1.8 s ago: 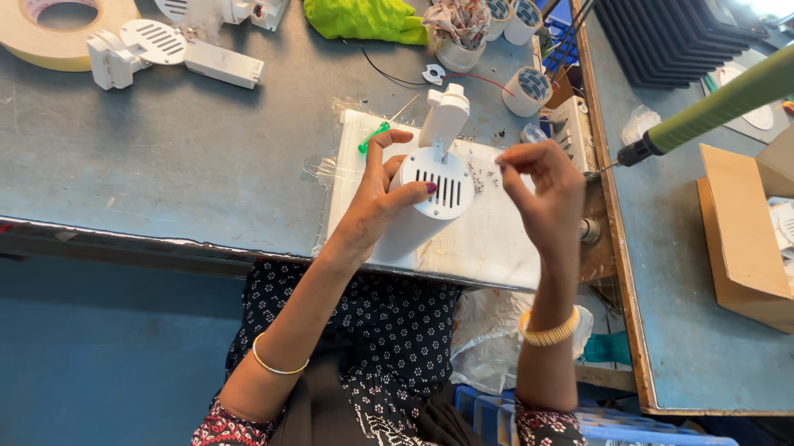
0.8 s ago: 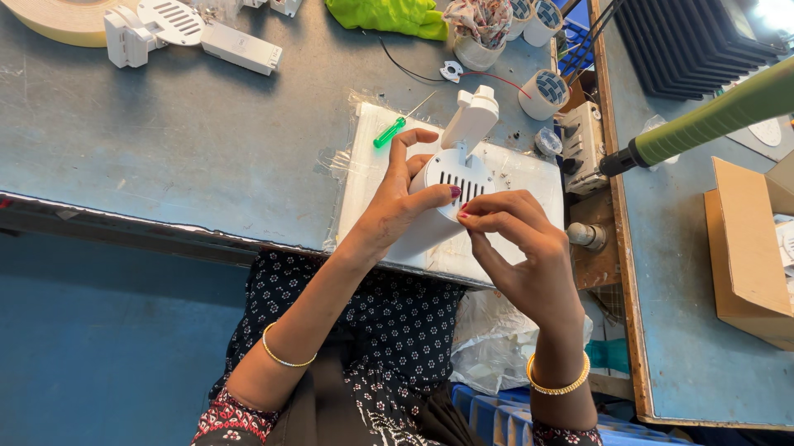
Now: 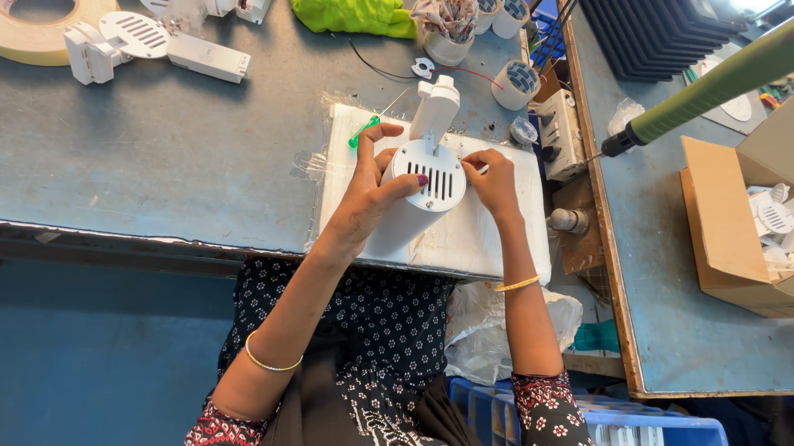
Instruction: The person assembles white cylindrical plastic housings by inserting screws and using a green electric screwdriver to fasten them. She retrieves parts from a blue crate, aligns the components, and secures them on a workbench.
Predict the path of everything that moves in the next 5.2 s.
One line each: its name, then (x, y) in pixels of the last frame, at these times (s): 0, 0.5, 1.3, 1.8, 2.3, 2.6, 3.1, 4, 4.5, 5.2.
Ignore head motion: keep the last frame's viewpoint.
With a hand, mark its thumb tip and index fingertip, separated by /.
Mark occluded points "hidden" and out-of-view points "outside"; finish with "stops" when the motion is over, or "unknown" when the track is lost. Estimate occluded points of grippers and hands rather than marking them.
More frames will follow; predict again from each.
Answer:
white cylindrical housing with bracket: (417, 188) (403, 190) (390, 191) (432, 189) (422, 188) (412, 186) (408, 181) (410, 209) (435, 184) (438, 188)
small metal screw: (462, 161) (463, 142) (439, 169) (474, 169) (463, 167) (456, 166) (452, 159) (453, 180) (467, 176) (467, 176)
left hand: (419, 182)/(395, 129) (404, 186)/(381, 130) (389, 187)/(365, 127) (435, 187)/(406, 131) (423, 186)/(397, 132) (412, 182)/(388, 129) (407, 177)/(383, 121) (410, 204)/(387, 146) (438, 182)/(412, 124) (439, 187)/(415, 129)
right hand: (462, 165)/(464, 161) (463, 144)/(464, 136) (440, 172)/(439, 159) (480, 182)/(484, 175) (471, 177)/(471, 172) (464, 178)/(467, 171) (458, 171)/(457, 159) (472, 192)/(460, 178) (490, 123)/(486, 116) (479, 130)/(476, 125)

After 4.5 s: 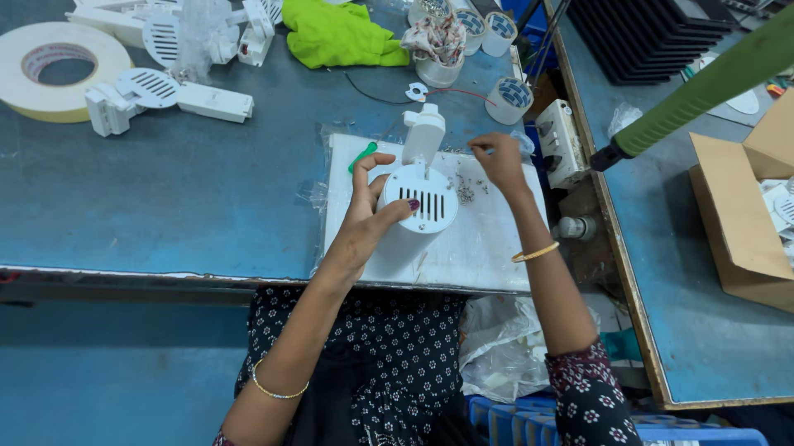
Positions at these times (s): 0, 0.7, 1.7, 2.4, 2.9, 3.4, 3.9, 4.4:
white cylindrical housing with bracket: (412, 209) (415, 212) (389, 233) (373, 245) (380, 244) (388, 254) (400, 242) (408, 242)
small metal screw: hidden hidden (471, 128) (392, 189) (395, 187) (399, 189) stops
left hand: (412, 208)/(389, 157) (414, 212)/(392, 160) (387, 234)/(366, 177) (368, 236)/(347, 183) (374, 235)/(353, 180) (385, 245)/(363, 191) (399, 241)/(377, 187) (409, 240)/(388, 189)
right hand: (471, 144)/(467, 138) (463, 151)/(460, 146) (456, 141)/(460, 133) (354, 212)/(352, 201) (369, 216)/(357, 204) (385, 229)/(369, 215) (350, 380)/(334, 355) (350, 304)/(354, 284)

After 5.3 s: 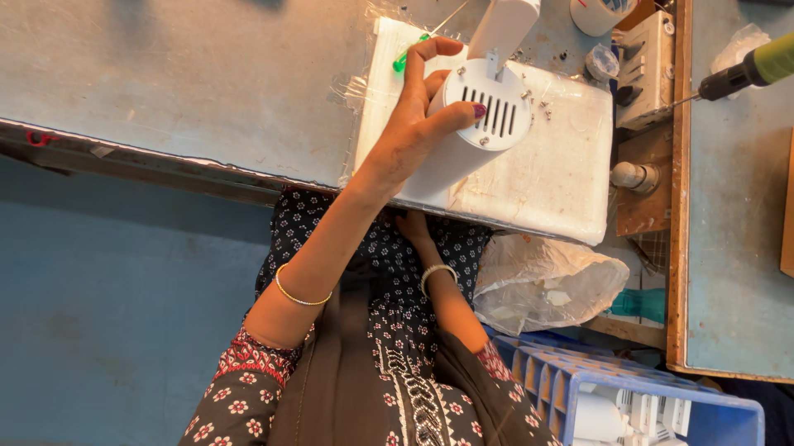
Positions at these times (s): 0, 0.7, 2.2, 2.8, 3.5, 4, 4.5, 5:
white cylindrical housing with bracket: (470, 123) (474, 124) (468, 132) (451, 134) (438, 137) stops
green electric screwdriver: (757, 67) (757, 67) outside (725, 48) outside outside outside outside
left hand: (471, 116)/(450, 45) (477, 118)/(455, 45) (469, 131)/(463, 55) (440, 135)/(459, 91) (411, 132)/(425, 88) (413, 132)/(421, 62) (427, 129)/(424, 50) (413, 141)/(430, 66)
right hand: (382, 202)/(388, 178) (381, 219)/(392, 194) outside outside/(778, 27) outside unknown

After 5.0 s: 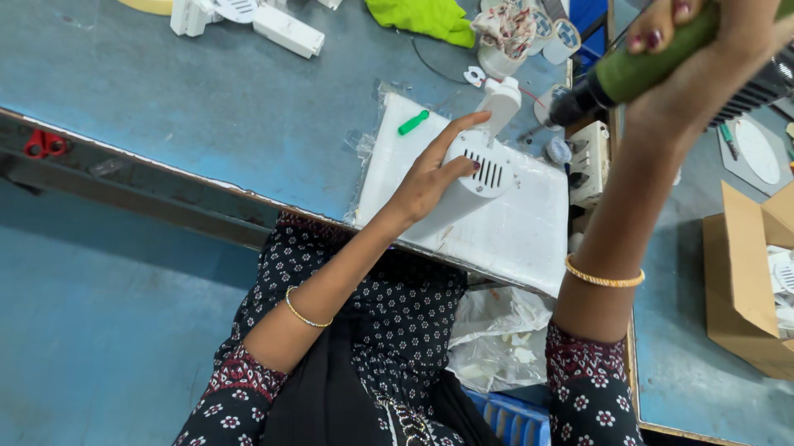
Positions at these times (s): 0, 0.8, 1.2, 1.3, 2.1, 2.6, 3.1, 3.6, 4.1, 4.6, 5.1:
white cylindrical housing with bracket: (471, 177) (459, 170) (459, 170) (459, 170) (459, 170) (459, 170) (459, 170) (459, 170) (459, 170) (452, 175) (445, 169)
green electric screwdriver: (651, 59) (713, 162) (657, 204) (631, 205) (657, 220) (685, 229) (677, 228) (700, 221) (675, 54) (655, 29) (652, 18)
left hand: (469, 170)/(489, 117) (407, 131)/(410, 119) (364, 176)/(362, 156) (369, 169)/(365, 157) (431, 257)/(435, 249) (480, 289)/(477, 269) (485, 292)/(485, 265) (496, 275)/(500, 239) (499, 154)/(545, 96) (474, 143)/(525, 90) (468, 138)/(453, 95)
right hand: outside/(710, 2) (706, 139)/(726, 134) (675, 182)/(672, 186) (656, 181)/(649, 190) (683, 203)/(681, 195) (678, 219)/(676, 209) (648, 222)/(653, 217) (708, 206)/(707, 192) (675, 17)/(697, 14) (636, 2)/(648, 1) (612, 10)/(623, 7)

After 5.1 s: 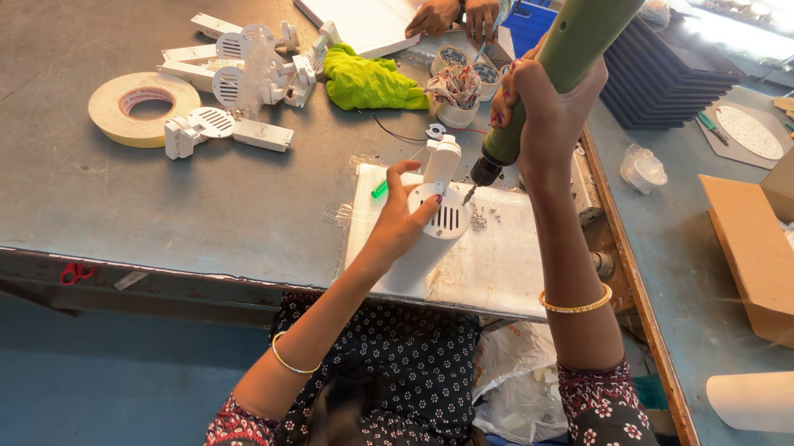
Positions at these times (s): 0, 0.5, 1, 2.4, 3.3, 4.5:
white cylindrical housing with bracket: (431, 228) (433, 228) (429, 229) (430, 227) (428, 229) (389, 211)
green electric screwdriver: (561, 64) (554, 62) (554, 71) (544, 87) (528, 107) (679, 152)
left hand: (437, 198)/(414, 162) (436, 194)/(412, 166) (431, 195)/(408, 171) (431, 198)/(408, 170) (429, 201)/(402, 176) (409, 134)/(413, 161)
right hand: (522, 66)/(532, 61) (524, 63)/(529, 57) (524, 73)/(528, 71) (502, 98)/(513, 91) (481, 118)/(493, 118) (366, 244)/(425, 205)

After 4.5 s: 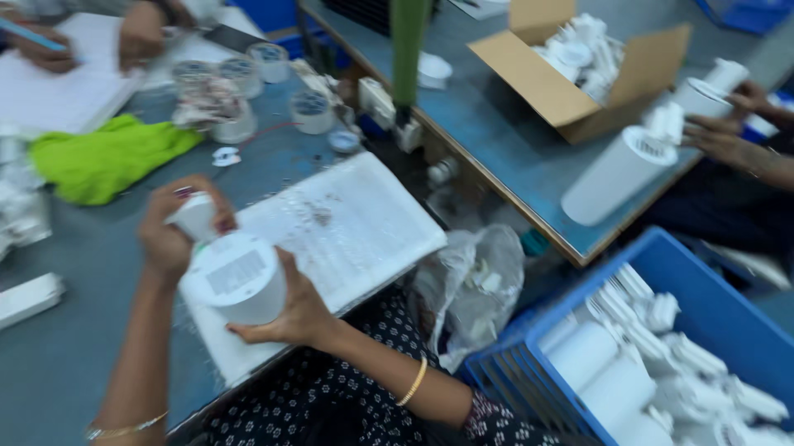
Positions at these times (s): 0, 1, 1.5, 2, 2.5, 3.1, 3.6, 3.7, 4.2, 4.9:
white cylindrical housing with bracket: (239, 276) (242, 306) (299, 366) (643, 331) outside outside (649, 437) stops
left hand: (182, 198)/(216, 216) (229, 315)/(238, 291) outside/(360, 426) (237, 371)/(252, 361) (228, 319)/(252, 317) (233, 334)/(244, 357) (227, 347)/(236, 343) (232, 344)/(238, 342) (231, 344)/(238, 341) (231, 341)/(239, 336)
right hand: (235, 333)/(267, 248) (247, 365)/(266, 286) (322, 332)/(289, 350) (690, 368)/(668, 353) outside/(714, 444) outside (662, 431)/(644, 407) (644, 374)/(641, 360) (438, 341)/(442, 334) (375, 347)/(384, 310)

